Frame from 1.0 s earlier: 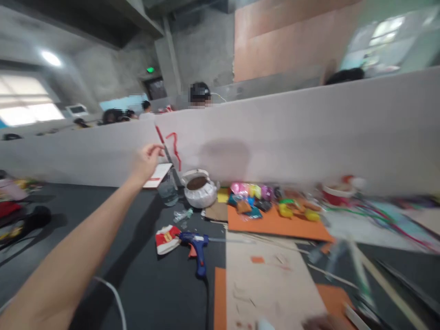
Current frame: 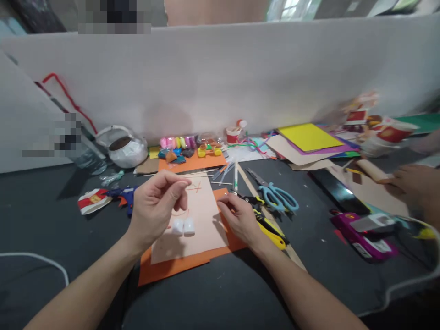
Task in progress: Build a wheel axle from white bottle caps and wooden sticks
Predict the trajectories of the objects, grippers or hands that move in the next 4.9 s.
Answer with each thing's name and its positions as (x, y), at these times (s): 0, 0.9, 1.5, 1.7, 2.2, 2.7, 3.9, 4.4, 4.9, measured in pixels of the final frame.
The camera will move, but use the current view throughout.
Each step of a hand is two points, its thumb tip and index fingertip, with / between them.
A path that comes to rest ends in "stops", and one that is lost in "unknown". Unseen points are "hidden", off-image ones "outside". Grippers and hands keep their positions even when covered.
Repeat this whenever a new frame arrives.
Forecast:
white bottle cap wheel: (177, 226) (145, 211) (139, 214) (141, 215) (144, 222) (167, 244) (171, 244) stops
bundle of short wooden sticks: hidden (164, 212) (164, 212) (163, 213) (163, 213) (182, 236) stops
left hand: (182, 180)/(189, 188) (149, 216)/(147, 203) (147, 216)/(146, 208) (147, 218)/(148, 211) (152, 225)/(152, 220) (169, 247)/(173, 243) (173, 254)/(178, 232) (171, 245)/(175, 233) (174, 245)/(177, 233)
right hand: (216, 202)/(218, 208) (198, 223)/(199, 210) (169, 213)/(172, 215) (162, 214)/(168, 212) (164, 214)/(168, 213) (187, 232)/(186, 238) (183, 235)/(186, 245) (189, 234)/(185, 232) (186, 236)/(187, 234)

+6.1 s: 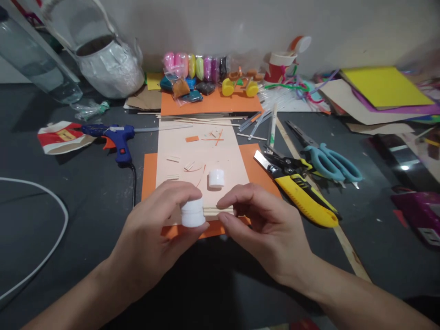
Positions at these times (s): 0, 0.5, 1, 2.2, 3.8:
white bottle cap wheel: (192, 213) (185, 203) (178, 202) (166, 180) (82, 151)
blue hot glue gun: (115, 138) (115, 138) (115, 138) (115, 138) (142, 95)
left hand: (200, 216)/(201, 199) (189, 205)/(192, 195) (178, 206)/(184, 196) (176, 189)/(170, 168) (77, 135)/(86, 139)
right hand: (220, 211)/(220, 209) (217, 207)/(215, 209) (214, 211)/(213, 216) (261, 164)/(258, 162) (126, 106)/(143, 121)

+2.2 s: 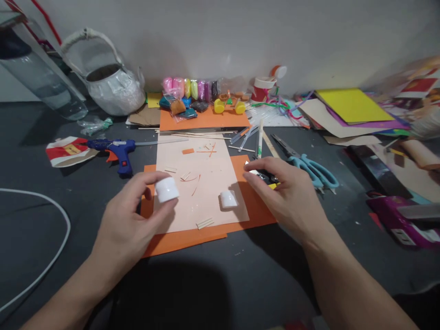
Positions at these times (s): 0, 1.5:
white bottle cap wheel: (166, 190) (95, 165)
blue hot glue gun: (118, 150) (143, 116)
left hand: (175, 197)/(170, 179) (94, 152)/(98, 155)
right hand: (249, 174)/(246, 172) (134, 128)/(147, 139)

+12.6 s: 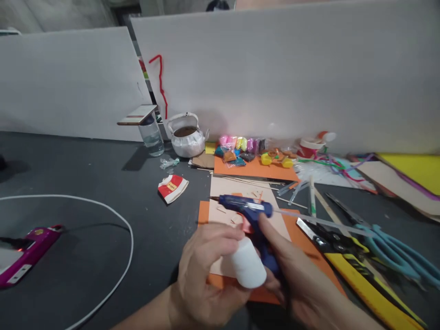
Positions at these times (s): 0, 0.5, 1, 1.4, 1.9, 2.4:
white bottle cap wheel: (247, 263) (213, 246) (236, 240) (244, 247) (257, 264) (261, 272)
bundle of short wooden sticks: hidden hidden (271, 283) (278, 277) (285, 270) (282, 273)
blue hot glue gun: (251, 214) (211, 200) (184, 190) stops
left hand: (252, 279)/(242, 246) (222, 253)/(207, 230) (235, 248)/(234, 223) (238, 253)/(245, 234) (253, 269)/(258, 249) (256, 279)/(263, 256)

